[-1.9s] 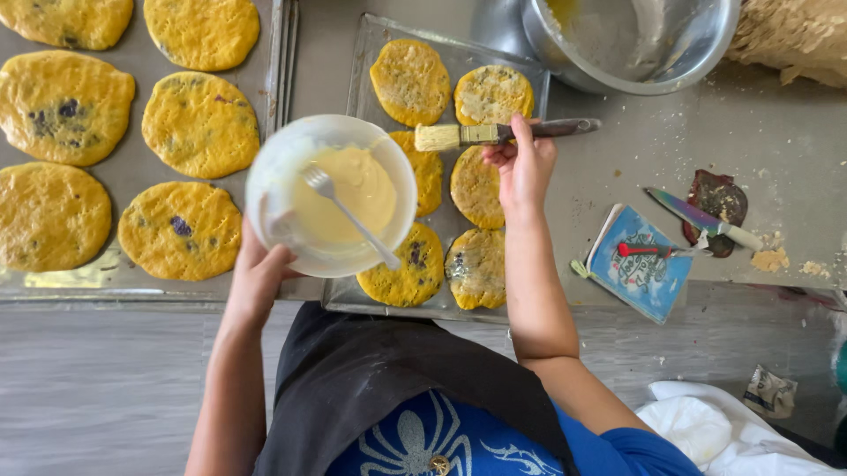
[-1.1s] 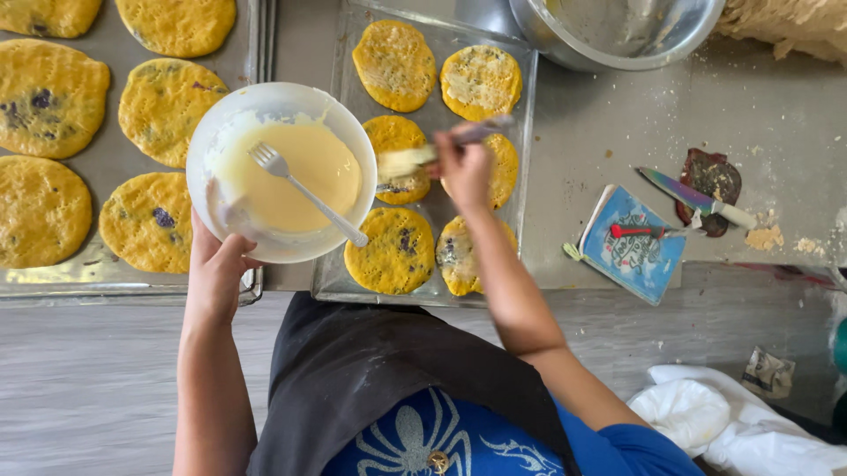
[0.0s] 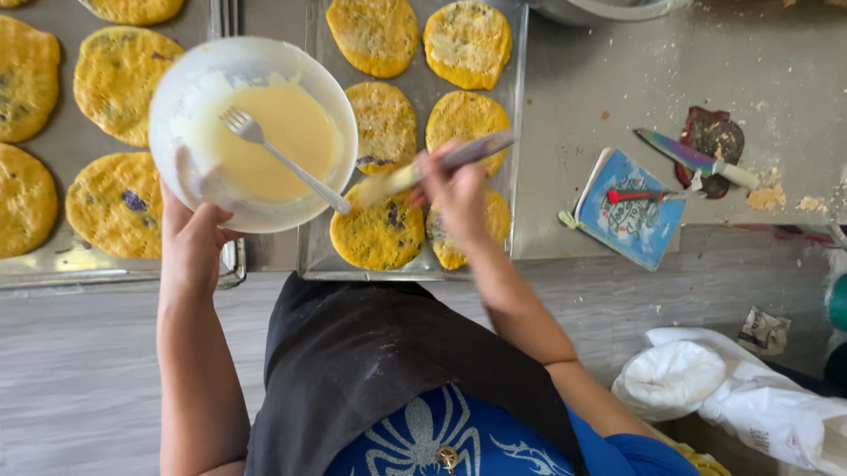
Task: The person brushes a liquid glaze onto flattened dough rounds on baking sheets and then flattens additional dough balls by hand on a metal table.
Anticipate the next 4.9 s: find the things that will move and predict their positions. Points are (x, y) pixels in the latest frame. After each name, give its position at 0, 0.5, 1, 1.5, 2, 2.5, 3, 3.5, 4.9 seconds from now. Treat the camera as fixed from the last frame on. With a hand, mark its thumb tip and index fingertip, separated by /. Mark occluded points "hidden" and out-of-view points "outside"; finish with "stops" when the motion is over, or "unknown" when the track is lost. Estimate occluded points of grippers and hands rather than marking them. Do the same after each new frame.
translucent plastic bowl with fork: (253, 135) (237, 148) (199, 156) (261, 170) (95, 172) (5, 151) (14, 149) (15, 158) (4, 162)
pastry brush: (430, 167) (385, 208) (395, 145) (336, 193) (328, 164) (369, 168) (324, 157) (238, 142) (215, 36)
left hand: (222, 213)/(179, 141) (205, 227)/(166, 159) (184, 249)/(125, 180) (205, 238)/(179, 165) (27, 242)/outside outside outside outside outside
right hand: (427, 163)/(426, 168) (387, 203)/(391, 210) (394, 142)/(397, 148) (345, 211)/(341, 197) (348, 150)/(339, 159) (351, 151)/(354, 154) (310, 143)/(317, 147) (228, 139)/(233, 143) (207, 23)/(219, 36)

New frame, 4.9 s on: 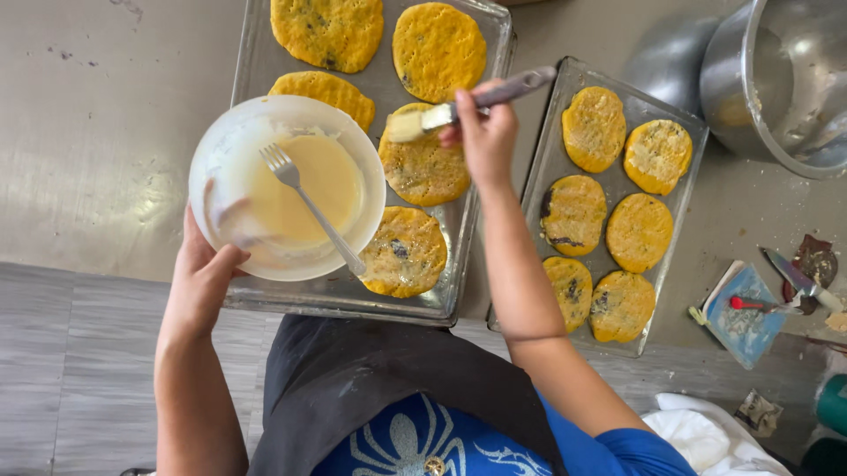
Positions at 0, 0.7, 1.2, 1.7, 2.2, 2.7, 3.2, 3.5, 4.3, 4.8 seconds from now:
translucent plastic bowl with fork: (287, 188) (335, 204) (372, 191) (411, 174) (366, 177) (363, 176) (373, 175) (369, 172) (301, 167) (321, 164)
pastry brush: (468, 106) (519, 64) (559, 117) (568, 94) (600, 54) (557, 17) (583, 59) (426, 203) (505, 61) (471, 11)
left hand: (240, 250)/(213, 180) (281, 258)/(254, 183) (318, 239)/(291, 166) (358, 225)/(329, 152) (320, 227)/(293, 161) (316, 227)/(287, 161) (320, 226)/(297, 155) (310, 225)/(289, 143) (232, 213)/(224, 134) (259, 213)/(245, 134)
right hand: (467, 96)/(470, 106) (515, 49)/(516, 60) (560, 122)/(560, 124) (587, 72)/(581, 85) (596, 37)/(596, 48) (559, 2)/(557, 11) (596, 51)/(595, 58) (407, 209)/(415, 195) (501, 45)/(506, 55) outside/(461, 12)

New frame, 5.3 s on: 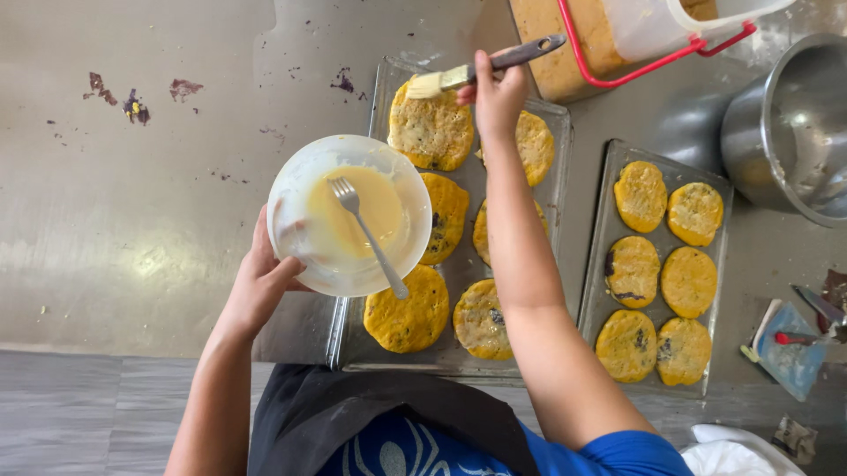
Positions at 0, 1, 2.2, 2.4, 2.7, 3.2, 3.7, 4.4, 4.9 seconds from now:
translucent plastic bowl with fork: (349, 216) (227, 246) (244, 259) (240, 257) (246, 261) (136, 261) (142, 272) (129, 281) (134, 284)
pastry brush: (483, 67) (481, 238) (434, 159) (485, 182) (285, 301) (378, 261) (383, 268) (416, 258) (428, 245)
left hand: (300, 260)/(283, 197) (187, 287)/(180, 214) (204, 298)/(197, 228) (205, 297)/(195, 229) (214, 298)/(203, 231) (120, 314)/(90, 246) (125, 316)/(110, 250) (117, 323)/(103, 254) (123, 324)/(106, 257)
right hand: (481, 54)/(485, 64) (484, 226)/(486, 231) (434, 144)/(437, 150) (479, 173)/(483, 179) (301, 294)/(298, 286) (397, 243)/(389, 250) (388, 256)/(388, 252) (418, 243)/(416, 250) (420, 229)/(418, 237)

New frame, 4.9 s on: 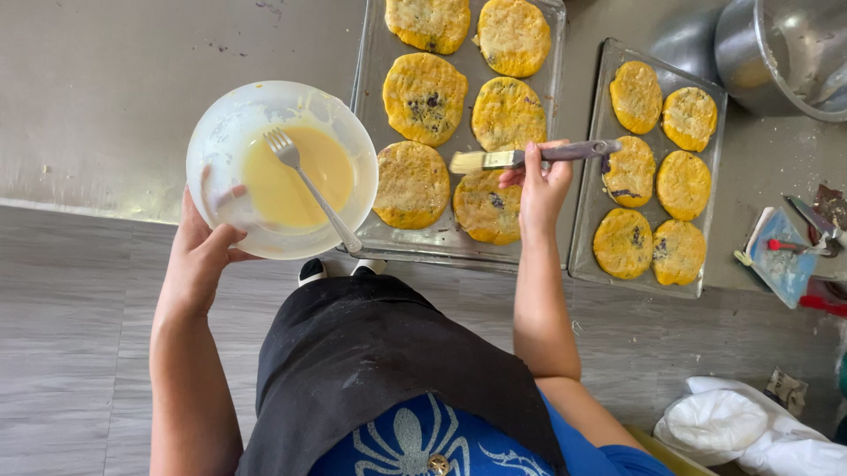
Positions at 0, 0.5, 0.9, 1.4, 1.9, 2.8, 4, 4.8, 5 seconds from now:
translucent plastic bowl with fork: (282, 169) (302, 164) (394, 190) (370, 167) (289, 163) (380, 125) stops
pastry brush: (532, 156) (564, 199) (489, 209) (454, 178) (331, 128) (399, 93) stops
crumpled brown paper sheet: hidden hidden hidden hidden hidden hidden (453, 59) (491, 57) (507, 57)
left hand: (236, 229)/(208, 162) (248, 226)/(222, 158) (317, 231)/(315, 169) (302, 218)/(288, 152) (285, 217)/(230, 192) (196, 359)/(191, 333) (239, 154)/(231, 137) (352, 157)/(343, 144) (355, 160)/(347, 150)
right hand: (522, 140)/(517, 150) (567, 189)/(567, 192) (482, 210)/(492, 201) (451, 228)/(468, 192) (408, 256)/(404, 230) (266, 353)/(259, 348) (289, 230)/(285, 230) (436, 120)/(437, 102) (481, 73)/(499, 42)

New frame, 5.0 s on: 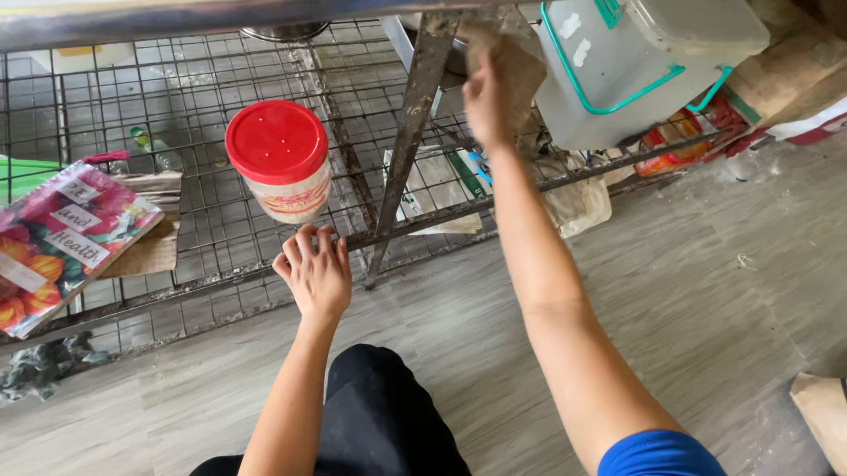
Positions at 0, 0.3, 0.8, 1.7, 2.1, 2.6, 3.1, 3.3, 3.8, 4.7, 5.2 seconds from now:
translucent plastic bowl with fork: (363, 338) (363, 338) (363, 338) (363, 338) (382, 400) outside outside outside hidden hidden hidden
pastry brush: (386, 311) (386, 311) (386, 311) (386, 311) (385, 359) outside outside hidden hidden hidden hidden
baking sheet with six large dough rounds: (698, 349) (698, 349) (698, 349) (698, 349) (698, 349) (698, 349) (698, 349) (698, 349) (698, 349) (497, 222) (524, 281)
stack of metal baking sheets: hidden hidden hidden hidden hidden hidden hidden hidden hidden (546, 307) (554, 353)
crumpled brown paper sheet: (503, 66) (503, 73) (459, 110) hidden hidden hidden hidden hidden hidden hidden hidden
left hand: (342, 242)/(330, 232) (345, 252)/(331, 243) (350, 304)/(329, 288) outside outside outside outside outside outside (429, 437)/(406, 375) (449, 462)/(401, 410)
right hand: (471, 87)/(488, 47) (461, 93)/(471, 54) (467, 182)/(471, 175) outside (400, 387)/(457, 362) outside/(384, 439) outside/(285, 436) outside/(279, 422) (448, 461)/(455, 439) (671, 259)/(653, 259) (627, 236)/(618, 241)

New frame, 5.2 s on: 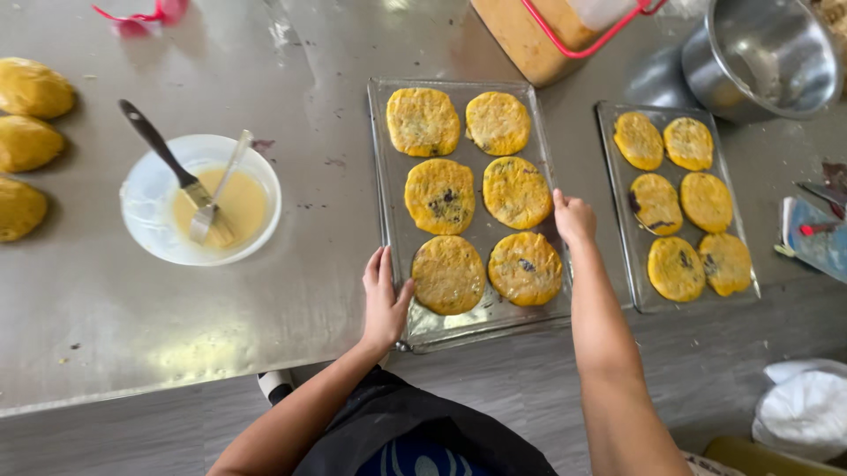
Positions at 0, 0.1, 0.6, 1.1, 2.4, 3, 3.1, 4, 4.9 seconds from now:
translucent plastic bowl with fork: (200, 200) (200, 200) (200, 200) (200, 200) (200, 200) (200, 200) (200, 200) (153, 186) (224, 6)
pastry brush: (176, 169) (176, 169) (176, 169) (176, 169) (176, 169) (176, 169) (176, 169) (126, 156) outside
baking sheet with six large dough rounds: (474, 205) (463, 203) (428, 202) (369, 206) (543, 201) (594, 194) (584, 185) stops
stack of metal baking sheets: (470, 214) (458, 213) (420, 210) (358, 214) (382, 202) stops
left hand: (411, 280)/(385, 246) (394, 279)/(371, 248) (350, 279)/(329, 252) (274, 274)/(259, 253) (472, 246)/(461, 241) (548, 263)/(536, 229) (522, 264)/(522, 241) (172, 227)/(142, 181) (209, 185)/(193, 159)
right hand: (556, 190)/(559, 201) (544, 189)/(548, 200) (517, 191)/(521, 201) (463, 200)/(475, 205) (637, 248)/(629, 258) (657, 235)/(655, 232) (612, 238)/(609, 234) (282, 234)/(312, 230) (297, 61)/(325, 62)

